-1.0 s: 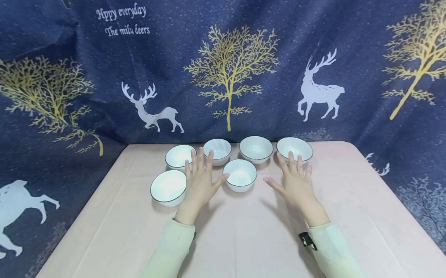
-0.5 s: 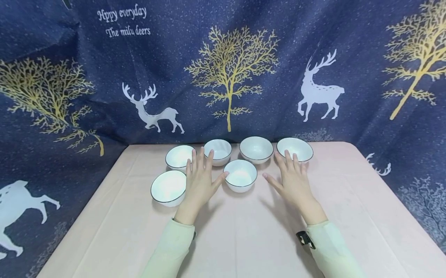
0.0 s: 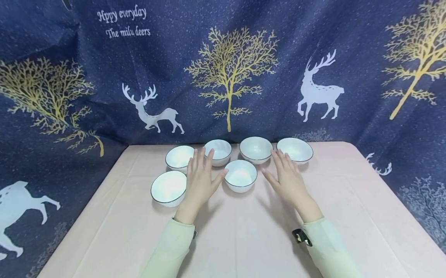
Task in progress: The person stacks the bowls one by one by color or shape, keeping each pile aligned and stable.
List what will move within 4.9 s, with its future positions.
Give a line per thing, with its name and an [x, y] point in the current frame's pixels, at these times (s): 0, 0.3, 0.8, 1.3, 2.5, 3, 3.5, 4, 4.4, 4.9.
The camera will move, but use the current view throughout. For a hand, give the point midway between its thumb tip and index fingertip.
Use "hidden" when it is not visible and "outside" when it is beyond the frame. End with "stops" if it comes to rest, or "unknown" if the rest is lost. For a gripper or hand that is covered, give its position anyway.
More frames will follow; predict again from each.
right hand: [267, 161] [264, 160] [261, 162] [258, 164] [253, 172] [254, 175] [254, 175] [252, 174] stops

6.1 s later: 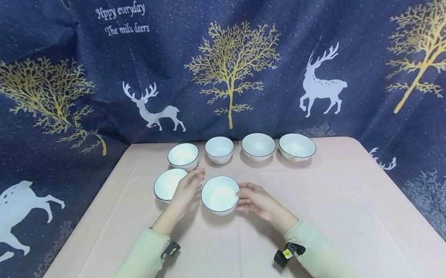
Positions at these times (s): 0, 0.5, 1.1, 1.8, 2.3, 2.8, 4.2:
small white bowl with dark rim: [220, 195] [220, 199] [220, 201] [219, 203] stops
left hand: [201, 172] [199, 181] [201, 185] [201, 189] [201, 194] stops
right hand: [236, 191] [235, 194] [234, 195] [233, 199] [233, 200] [234, 199] [234, 155]

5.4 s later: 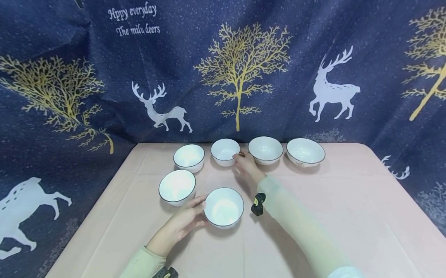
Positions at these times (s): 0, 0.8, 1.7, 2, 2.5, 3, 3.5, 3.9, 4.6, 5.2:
small white bowl with dark rim: [224, 208] [224, 208] [224, 208] [224, 208] [224, 208] [223, 210] [224, 215] [224, 219] [224, 224] [223, 226]
small white bowl with dark rim: [225, 152] [222, 154] [226, 158] [226, 160] [228, 166] [227, 179] [226, 189] [225, 195] [224, 202] [224, 204]
right hand: [236, 154] [233, 154] [240, 156] [240, 159] [244, 164] [246, 176] [246, 183] [243, 185] [238, 189] [238, 191]

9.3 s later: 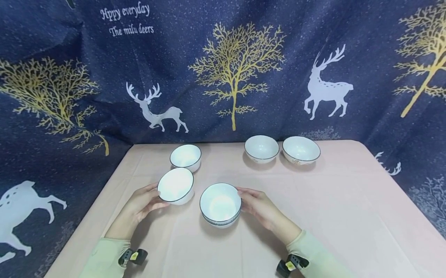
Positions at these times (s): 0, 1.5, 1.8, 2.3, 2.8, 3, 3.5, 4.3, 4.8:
small white bowl with dark rim: [176, 186] [198, 181] [207, 184] [217, 191] [221, 197] stops
left hand: [159, 189] [180, 179] [189, 181] [198, 184] [203, 188] [202, 189] [201, 190] [178, 165] [161, 153]

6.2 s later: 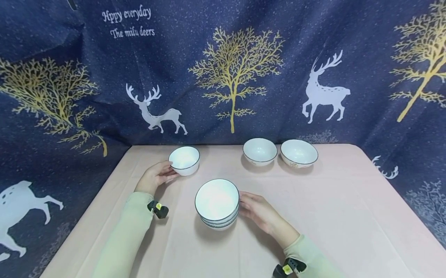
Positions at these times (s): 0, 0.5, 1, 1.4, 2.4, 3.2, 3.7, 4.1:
small white bowl with dark rim: [184, 161] [184, 161] [182, 162] [180, 162] [187, 159] [200, 166] [206, 172] [210, 180]
left hand: [172, 163] [170, 164] [169, 165] [167, 164] [172, 164] [183, 167] [188, 171] [193, 177]

